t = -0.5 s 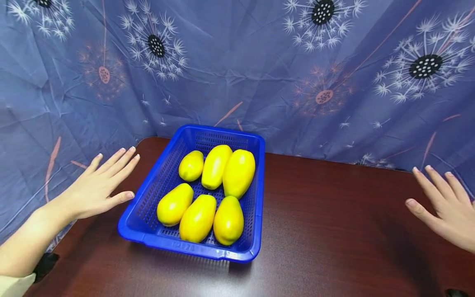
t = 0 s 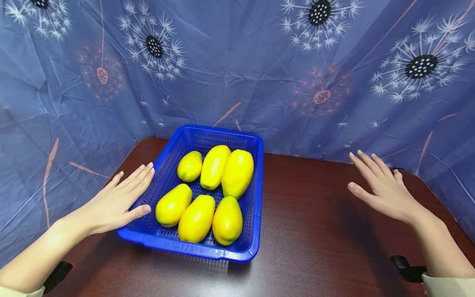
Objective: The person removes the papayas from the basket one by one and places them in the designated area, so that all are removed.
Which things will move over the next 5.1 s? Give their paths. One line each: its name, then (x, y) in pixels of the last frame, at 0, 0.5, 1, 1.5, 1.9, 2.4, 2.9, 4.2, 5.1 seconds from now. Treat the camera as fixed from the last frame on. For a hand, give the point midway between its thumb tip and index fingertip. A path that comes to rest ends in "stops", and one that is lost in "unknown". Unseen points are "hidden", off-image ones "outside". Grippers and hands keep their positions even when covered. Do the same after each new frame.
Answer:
yellow papaya: (237, 173) (237, 173) (237, 173) (237, 173) (235, 175) (232, 177) (230, 177) (238, 159) (273, 155)
right hand: (355, 169) (300, 153) (266, 148) (246, 158) (239, 162) (231, 163) (230, 164) (251, 140) (287, 135)

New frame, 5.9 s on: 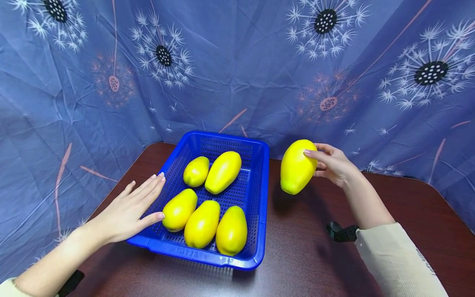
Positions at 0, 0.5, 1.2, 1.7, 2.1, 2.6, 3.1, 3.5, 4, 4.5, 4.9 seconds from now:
yellow papaya: (298, 167) (298, 174) (292, 178) (289, 176) stops
right hand: (312, 148) (311, 156) (306, 162) (303, 162) (304, 162) (304, 162) (304, 162) (306, 161) (308, 161) (317, 153) (315, 141)

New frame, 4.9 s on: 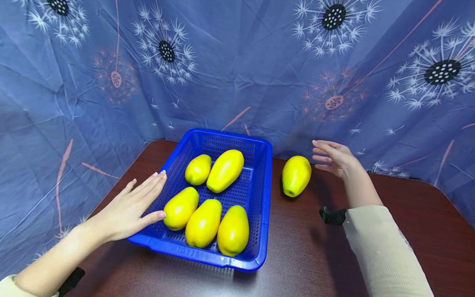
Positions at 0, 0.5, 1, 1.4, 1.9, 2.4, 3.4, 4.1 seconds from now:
right hand: (320, 140) (298, 130) (278, 124) (263, 127) (246, 139) (241, 150) (240, 161) (234, 162)

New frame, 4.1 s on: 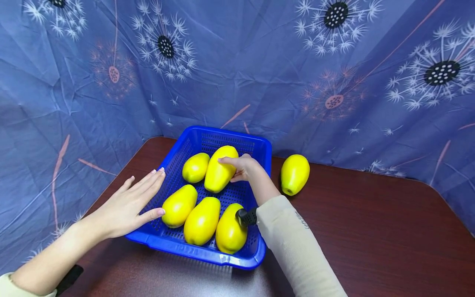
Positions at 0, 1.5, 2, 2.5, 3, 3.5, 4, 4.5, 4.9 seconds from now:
yellow papaya: (221, 168) (225, 147) (238, 140) (253, 138) (271, 139) (289, 142) (304, 147) (320, 157) (330, 166)
right hand: (233, 160) (241, 138) (253, 130) (270, 126) (287, 126) (306, 130) (321, 137) (336, 146) (346, 156)

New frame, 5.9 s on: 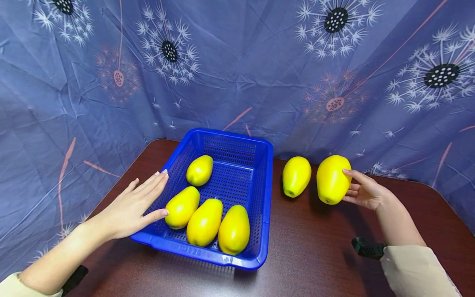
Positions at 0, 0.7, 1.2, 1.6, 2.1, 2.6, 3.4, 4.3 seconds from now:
right hand: (349, 171) (340, 174) (339, 176) (339, 175) (338, 175) (339, 175) (346, 170) (340, 148)

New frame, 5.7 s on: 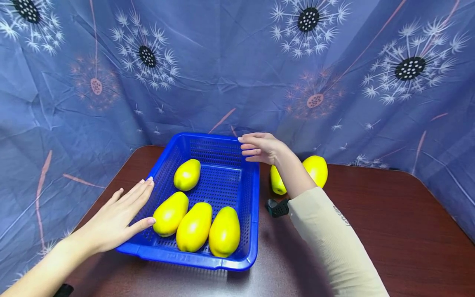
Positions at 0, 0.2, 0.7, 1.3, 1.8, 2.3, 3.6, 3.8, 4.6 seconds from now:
small yellow papaya: (187, 175) (187, 175) (187, 175) (187, 175) (187, 175) (187, 175) (185, 174) (185, 175) (184, 158)
right hand: (246, 138) (241, 138) (231, 138) (215, 143) (205, 151) (199, 157) (191, 172) (191, 171) (194, 153)

